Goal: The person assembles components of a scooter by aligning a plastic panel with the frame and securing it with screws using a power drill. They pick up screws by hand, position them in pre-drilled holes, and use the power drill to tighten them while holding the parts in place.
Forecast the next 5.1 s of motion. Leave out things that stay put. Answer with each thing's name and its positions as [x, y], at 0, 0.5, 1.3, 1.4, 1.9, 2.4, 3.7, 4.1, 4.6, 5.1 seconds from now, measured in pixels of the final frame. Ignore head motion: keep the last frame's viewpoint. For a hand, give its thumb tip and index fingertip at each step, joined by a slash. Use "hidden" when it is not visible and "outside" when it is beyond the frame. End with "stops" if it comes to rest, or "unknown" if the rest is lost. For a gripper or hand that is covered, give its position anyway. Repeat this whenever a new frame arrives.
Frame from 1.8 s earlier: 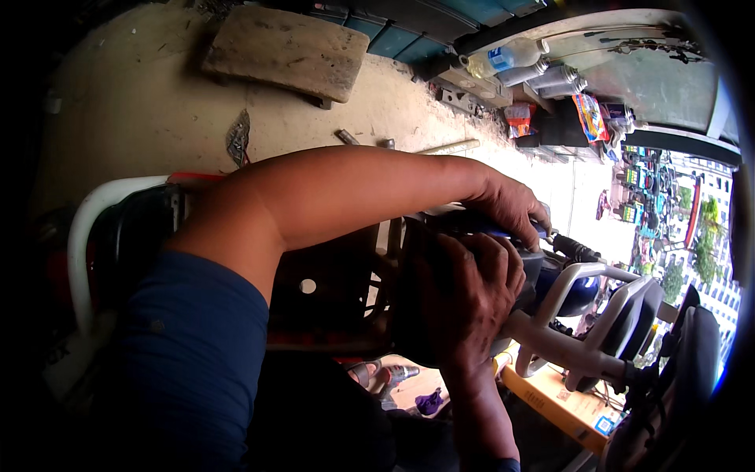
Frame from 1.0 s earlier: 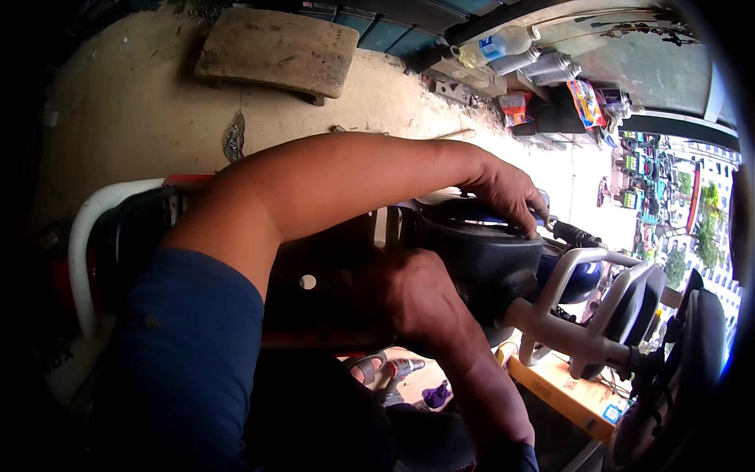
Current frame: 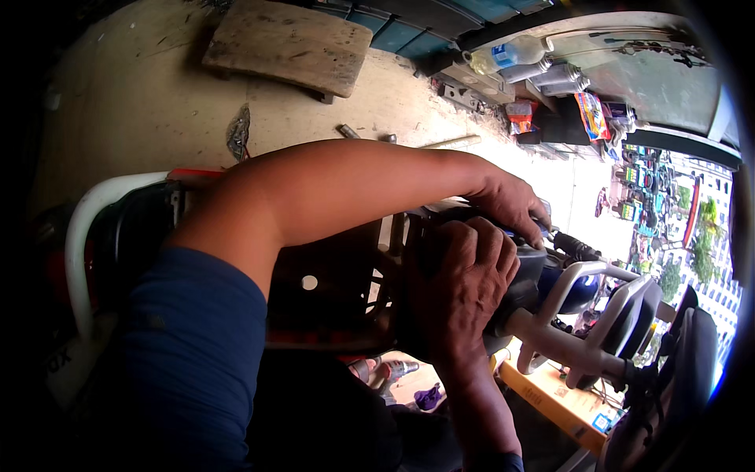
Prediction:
black and blue plastic scooter panel: [478, 269] [476, 266] [471, 270] [471, 272] [470, 272] [460, 274] [448, 281] [455, 291] [449, 300] [449, 300]
left hand: [538, 253]/[544, 230] [409, 246]/[475, 198] [398, 218]/[442, 203] [393, 218]/[437, 200] [439, 266]/[447, 199] [532, 253]/[507, 214] [521, 241]/[506, 199] [389, 278]/[384, 224] [371, 309]/[358, 288] [388, 347]/[387, 341]
right hand: [417, 253]/[452, 226] [423, 282]/[489, 256] [427, 254]/[483, 216] [433, 252]/[484, 218] [415, 359]/[432, 344] [467, 355]/[475, 333] [506, 323]/[504, 300] [424, 329]/[409, 330] [469, 333]/[462, 336] [385, 373]/[400, 368]

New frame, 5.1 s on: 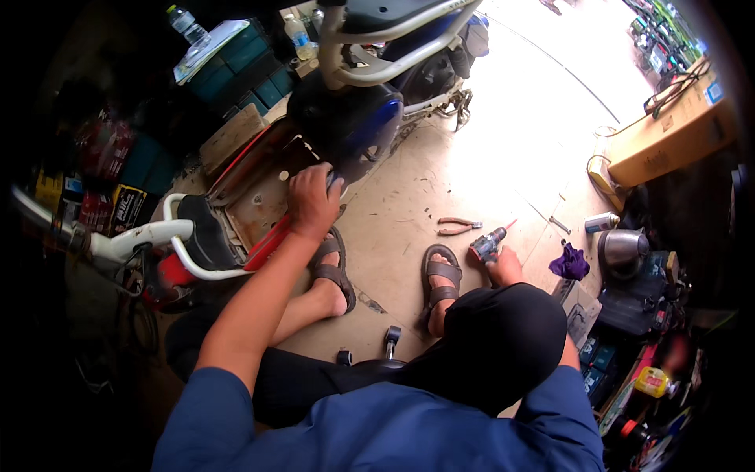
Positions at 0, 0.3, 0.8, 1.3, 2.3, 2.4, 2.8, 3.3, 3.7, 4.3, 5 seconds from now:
black and blue plastic scooter panel: [346, 126] [346, 126] [346, 126] [346, 126] [346, 126] [346, 126] [346, 126] [356, 141] [358, 141] [365, 138] [367, 139]
red and black cordless drill: [487, 248] [488, 249] [490, 254] [502, 222] [486, 218] [483, 216] [469, 213] [440, 198] [433, 193] [435, 188] [453, 165]
small metal screw: hidden hidden hidden [435, 201] [436, 157] [436, 154] [414, 141] [397, 129] [393, 126] [390, 126] [410, 116]
left hand: [345, 183]/[339, 179] [405, 233]/[412, 226] [421, 223]/[425, 221] [433, 199]/[435, 200] [433, 158]/[438, 157] [433, 155]/[438, 155] [413, 139]/[421, 111] [385, 131]/[393, 104] stops
right hand: [490, 264]/[503, 250] [482, 267]/[499, 246] [485, 276]/[502, 251] [485, 238]/[489, 229] [470, 233]/[470, 216] [467, 231]/[466, 215] [450, 224]/[454, 210] [431, 208]/[434, 194] [426, 203]/[431, 189] [430, 202]/[431, 187] [452, 177]/[450, 166]

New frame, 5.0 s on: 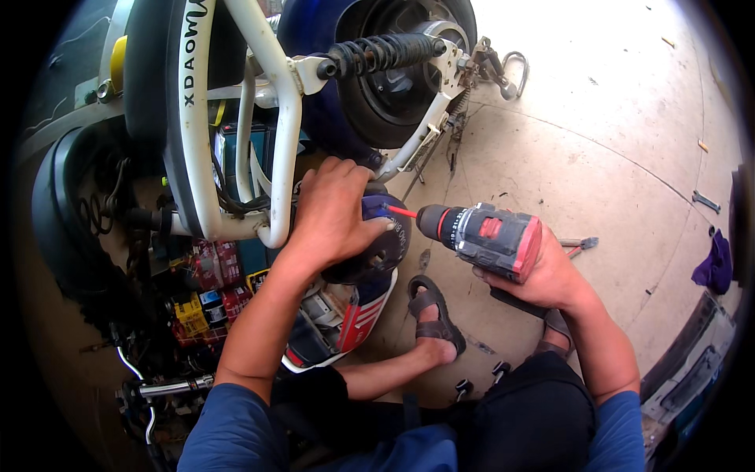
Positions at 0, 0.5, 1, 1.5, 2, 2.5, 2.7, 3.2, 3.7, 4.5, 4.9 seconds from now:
black and blue plastic scooter panel: [368, 238] [368, 237] [371, 236] [364, 240] [363, 239] [363, 238] [362, 237] [362, 237] [334, 222] stops
red and black cordless drill: [490, 241] [489, 240] [490, 240] [482, 233] [481, 240] [484, 224] [492, 241] [582, 244] [630, 231] [635, 244] [634, 237]
left hand: [378, 222]/[368, 181] [376, 223]/[368, 182] [377, 221]/[369, 180] [377, 219]/[367, 184] [377, 218]/[369, 184] [376, 211]/[366, 189] [382, 202]/[378, 180] [385, 202]/[382, 188] [448, 230]/[457, 219] [545, 202]/[540, 198] [531, 272]/[530, 269]
right hand: [482, 275]/[482, 247] [481, 271]/[484, 249] [486, 271]/[488, 249] [500, 253]/[493, 235] [496, 258]/[490, 238] [495, 254]/[494, 235] [496, 266]/[500, 245] [558, 262]/[566, 246] [614, 240]/[624, 238] [622, 255]/[630, 253] [623, 249]/[630, 250]

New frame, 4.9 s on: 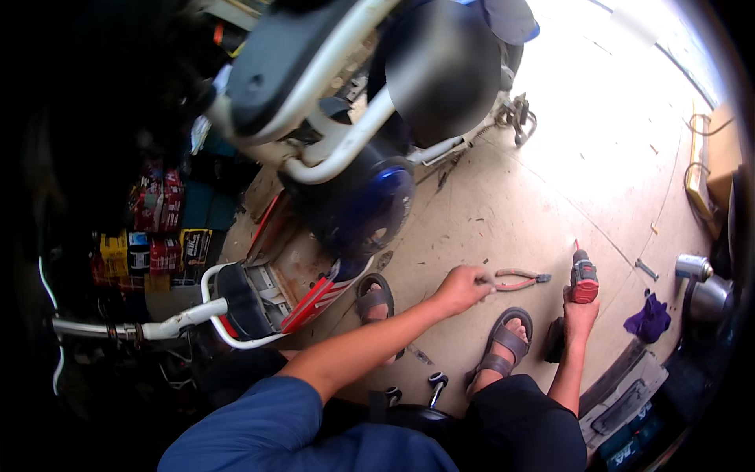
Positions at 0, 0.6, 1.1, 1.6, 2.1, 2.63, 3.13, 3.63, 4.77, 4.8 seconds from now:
black and blue plastic scooter panel: [360, 203] [360, 203] [360, 203] [360, 203] [360, 203] [360, 203] [360, 203] [360, 203] [369, 165] [370, 164]
red and black cordless drill: [582, 281] [590, 261] [598, 275] [311, 446] [304, 425] [318, 417] [306, 386] [269, 341] [285, 277] [286, 277]
small metal screw: [486, 281] [383, 346] [318, 334] [241, 323] [219, 330] [224, 334] [254, 303] [223, 295] [255, 232] [257, 234]
left hand: [492, 289]/[491, 287] [381, 346]/[389, 345] [307, 335]/[316, 330] [241, 329]/[250, 322] [218, 334]/[227, 331] [221, 339]/[233, 333] [245, 311]/[264, 298] [261, 376]/[290, 337] [264, 262]/[286, 262] [265, 261]/[287, 261]
right hand: [570, 288]/[576, 291] [573, 275]/[578, 275] [584, 295]/[590, 282] [321, 443]/[297, 424] [310, 428]/[299, 421] [322, 422]/[311, 410] [305, 399]/[308, 382] [287, 362]/[284, 339] [309, 161]/[297, 135] [309, 161]/[298, 134]

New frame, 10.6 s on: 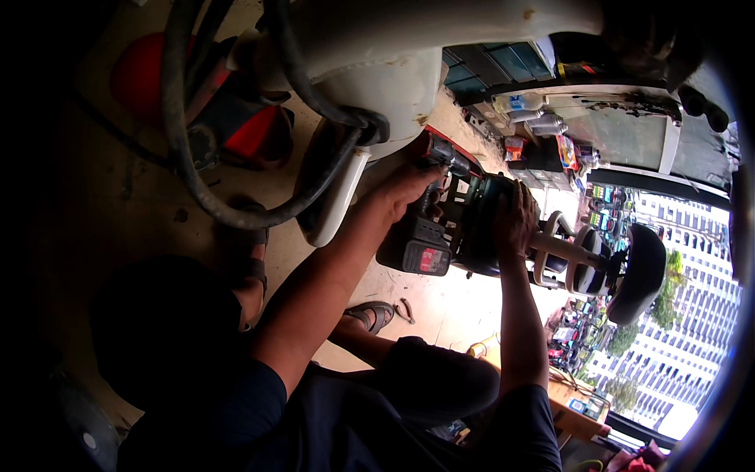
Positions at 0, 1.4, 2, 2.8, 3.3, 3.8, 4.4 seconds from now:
red and black cordless drill: [425, 203] [422, 201] [423, 200] [426, 201] [426, 200] [428, 202] [431, 189]
left hand: [447, 168]/[444, 180] [441, 165]/[439, 185] [443, 168]/[440, 187] [450, 169]/[444, 186] [446, 170]/[443, 185] [453, 171]/[446, 186] [457, 155]/[449, 170]

